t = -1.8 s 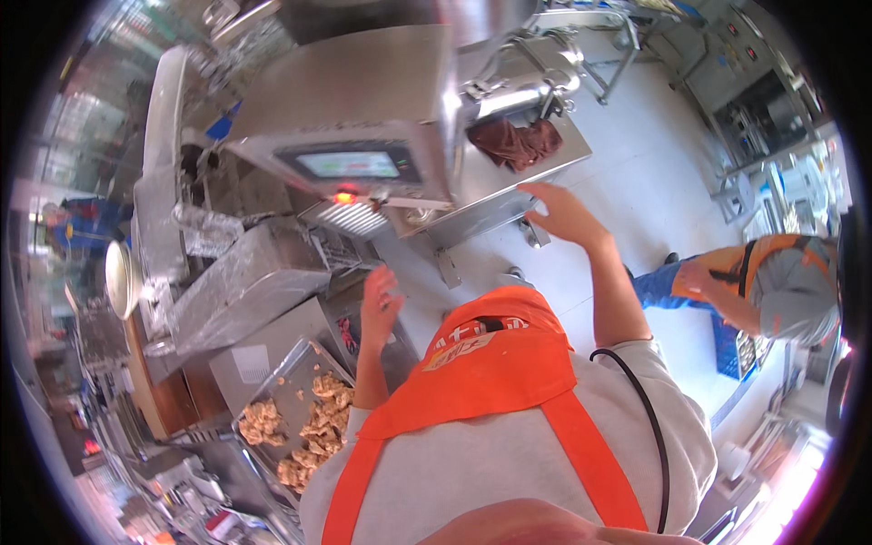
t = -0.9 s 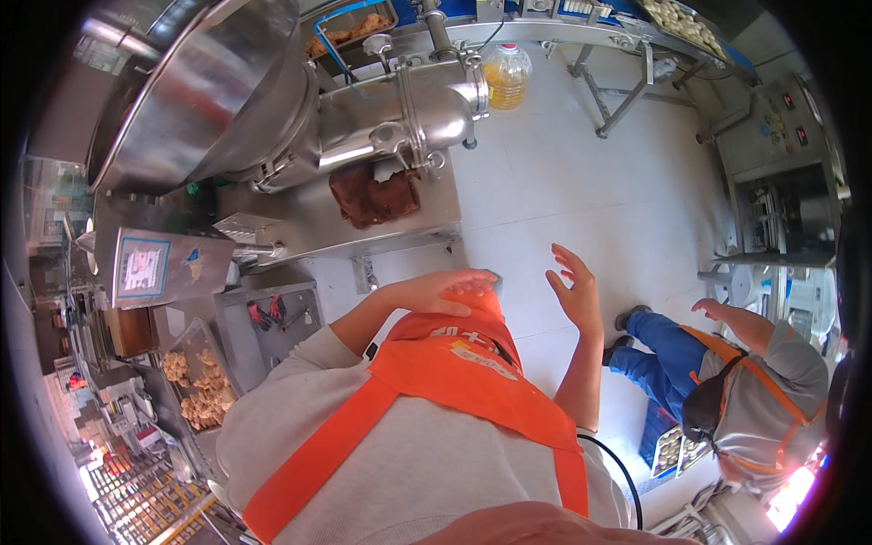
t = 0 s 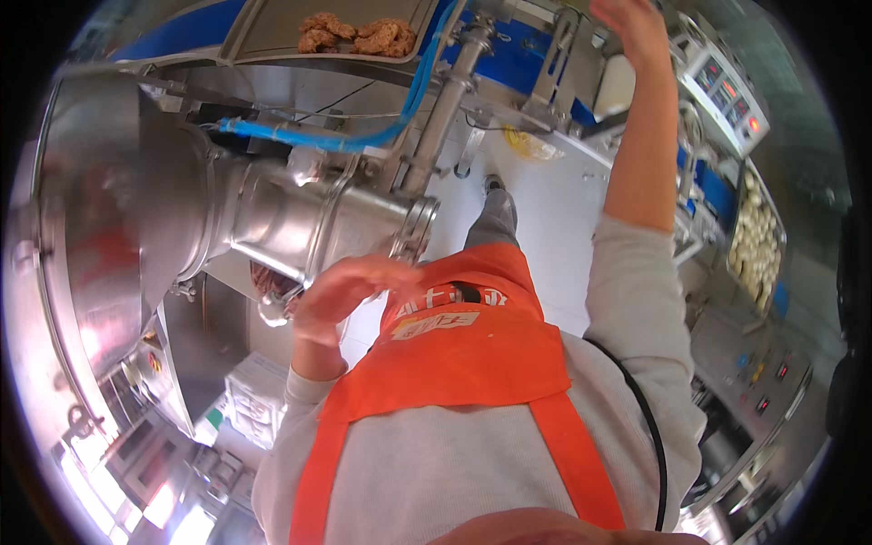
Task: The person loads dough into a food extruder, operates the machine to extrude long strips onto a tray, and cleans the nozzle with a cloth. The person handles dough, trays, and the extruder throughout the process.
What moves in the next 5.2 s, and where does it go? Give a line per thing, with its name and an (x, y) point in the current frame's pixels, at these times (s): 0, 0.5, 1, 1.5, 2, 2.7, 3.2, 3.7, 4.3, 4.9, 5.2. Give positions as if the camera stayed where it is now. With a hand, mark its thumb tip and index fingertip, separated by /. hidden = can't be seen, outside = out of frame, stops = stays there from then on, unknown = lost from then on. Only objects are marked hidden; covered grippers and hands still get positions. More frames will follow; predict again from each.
large steel tray: (327, 27) (327, 27) (327, 27) (327, 27) (327, 27) (327, 27) (327, 27) (330, 11) outside hidden outside
small piece of brown dough: hidden hidden (446, 78) (458, 71) (469, 1) (379, 14) stops
left hand: (333, 345)/(389, 268) (250, 223)/(224, 108) (273, 12)/outside outside (283, 59)/(288, 32) (283, 221)/(271, 120) (325, 336)/(290, 243) (322, 49)/(313, 69) (294, 40)/(298, 55) unknown
right hand: outside (476, 2)/(474, 8) (465, 36)/(461, 41) (470, 39)/(462, 42) outside outside unknown

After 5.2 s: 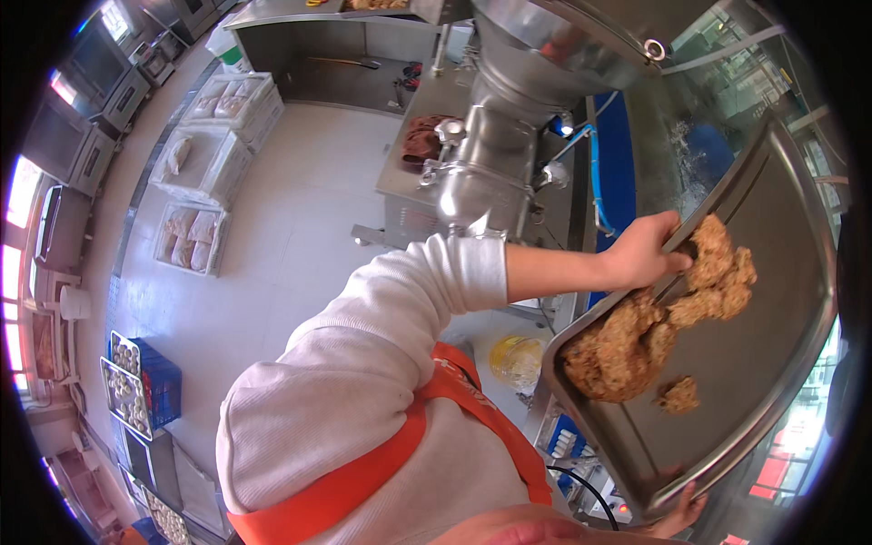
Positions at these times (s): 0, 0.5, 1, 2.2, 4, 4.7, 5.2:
large steel tray: (708, 320) (535, 348) (311, 256) (239, 35) outside outside outside
large clump of brown dough: (654, 313) (654, 313) (654, 313) (654, 313) (654, 313) (654, 313) (263, 7)
small piece of brown dough: (679, 395) (679, 395) (679, 395) (679, 395) (679, 395) outside outside
cream ceramic bowl: hidden hidden hidden outside outside outside (225, 9)
left hand: (689, 264)/(674, 247) (424, 345)/(417, 330) (221, 269)/(218, 269) (198, 60)/(195, 64) (266, 2)/(267, 1) outside (208, 27)/(210, 29)
right hand: (686, 496)/(694, 486) (539, 502)/(549, 500) (400, 413)/(416, 433) (276, 55)/(288, 54) (305, 13)/(314, 3) (276, 20)/(289, 7) (272, 3)/outside

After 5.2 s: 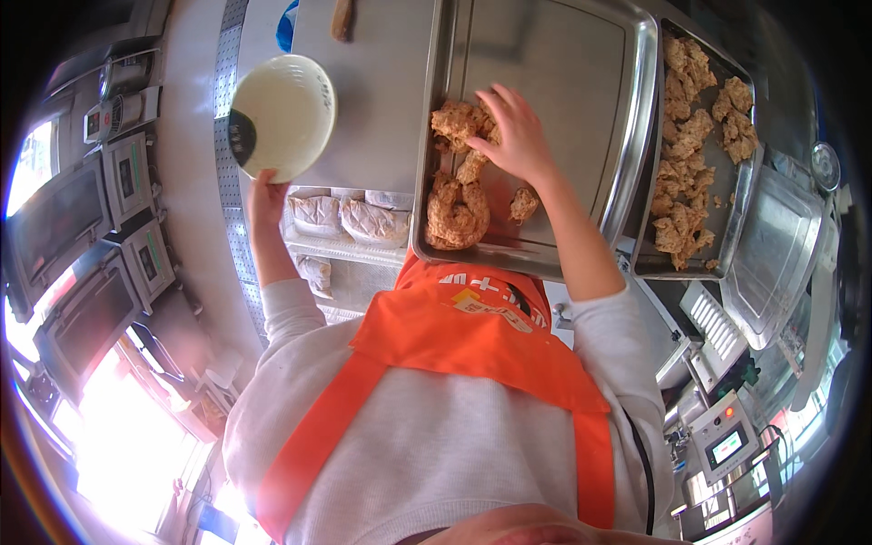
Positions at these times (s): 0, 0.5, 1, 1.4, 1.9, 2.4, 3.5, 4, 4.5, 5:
large clump of brown dough: (461, 170) (461, 176) (482, 166) (483, 161) (481, 168) (502, 162) (501, 173) (493, 109) stops
cream ceramic bowl: (282, 119) (330, 103) stops
left hand: (270, 167)/(270, 156) (340, 178)/(335, 168) (468, 237)/(446, 173) (470, 222)/(449, 164) (472, 219)/(451, 161) (491, 201)/(481, 137) (497, 185)/(487, 147) (485, 125)/(459, 105) (479, 107)/(460, 104) (464, 99)/(473, 95)
right hand: (472, 141)/(482, 95) (465, 157)/(463, 109) (520, 199)/(523, 127) (495, 204)/(524, 142) (487, 201)/(494, 134) (509, 184)/(517, 129) (507, 196)/(519, 173) (495, 125)/(523, 85) (489, 115)/(489, 77) (498, 102)/(500, 82)

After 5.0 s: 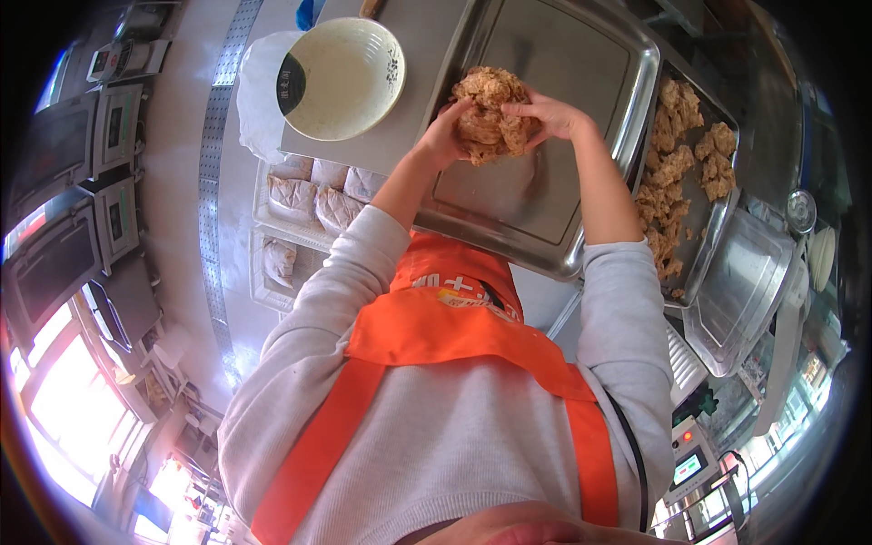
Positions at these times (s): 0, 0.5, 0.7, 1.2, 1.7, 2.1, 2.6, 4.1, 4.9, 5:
large clump of brown dough: (492, 114) (507, 102) (543, 73) (780, 184) (727, 483) (687, 524) (662, 490) hidden hidden hidden
left hand: (468, 99)/(476, 99) (493, 85)/(495, 81) (534, 54)/(538, 58) (833, 202)/(806, 193) (747, 509)/(739, 498) (697, 541)/(692, 535) (702, 486)/(703, 488) (637, 522)/(647, 516) (605, 440)/(606, 434) (615, 434)/(614, 435)
right hand: (502, 106)/(503, 92) (519, 96)/(515, 90) (568, 73)/(558, 64) (822, 252)/(796, 192) (735, 512)/(749, 483) (688, 542)/(698, 530) (665, 503)/(675, 501) (620, 491)/(622, 493) (614, 438)/(615, 439) (612, 440)/(619, 443)

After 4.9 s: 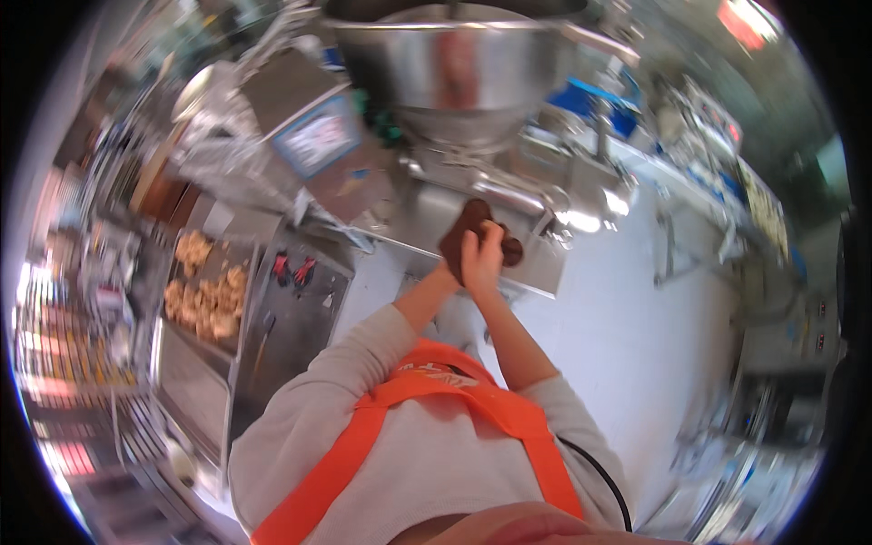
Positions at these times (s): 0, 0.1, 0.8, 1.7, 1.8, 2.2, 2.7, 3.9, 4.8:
dark brown cloth: (477, 238) (466, 227) (527, 251) (688, 255) (693, 215) (657, 81) (553, 104) (594, 106) (546, 94)
left hand: (500, 237)/(501, 231) (473, 226)/(484, 224) (464, 252)/(475, 251) (664, 280)/(660, 271) (661, 260)/(659, 253) (677, 135)/(672, 138) (607, 54)/(573, 45) (574, 53)/(536, 63) (585, 50)/(546, 61)
right hand: (466, 234)/(481, 222) (454, 246)/(468, 221) (552, 236)/(553, 238) (705, 247)/(706, 241) (710, 207)/(710, 202) (660, 63)/(663, 59) (573, 111)/(561, 101) (602, 105)/(596, 107) (551, 92)/(545, 94)

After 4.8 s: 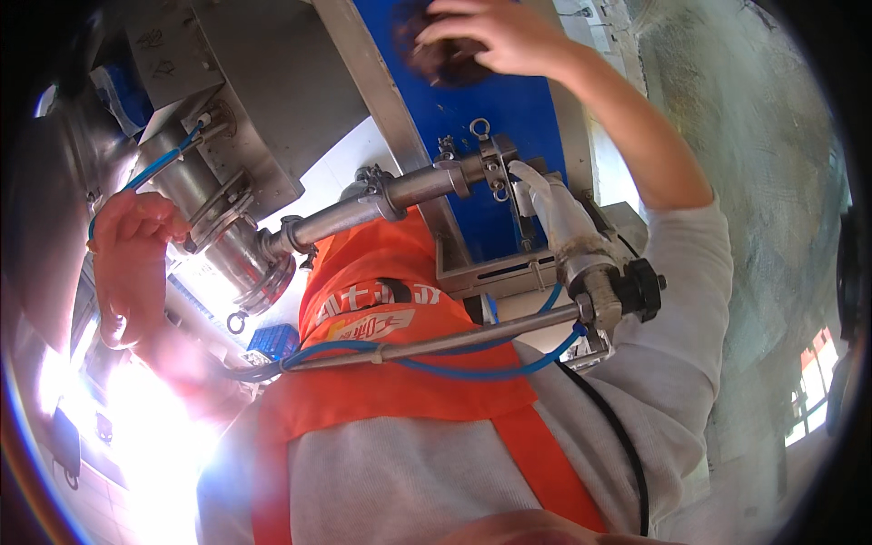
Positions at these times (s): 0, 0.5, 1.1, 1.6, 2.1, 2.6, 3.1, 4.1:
dark brown cloth: (441, 44) (508, 93) (591, 104) outside (187, 377) (133, 212) (141, 197) (141, 197)
left hand: (116, 358)/(126, 192) (113, 342)/(134, 178) (156, 286)/(173, 156) (229, 484)/(159, 531) (174, 380)/(149, 370) (156, 294)/(148, 281) (107, 227)/(99, 215) unknown
right hand: (479, 45)/(436, 41) (546, 123)/(522, 133) (610, 127)/(605, 126) outside (176, 398)/(145, 378) (137, 221)/(125, 220) (64, 223)/(56, 213) (44, 292)/(55, 271)

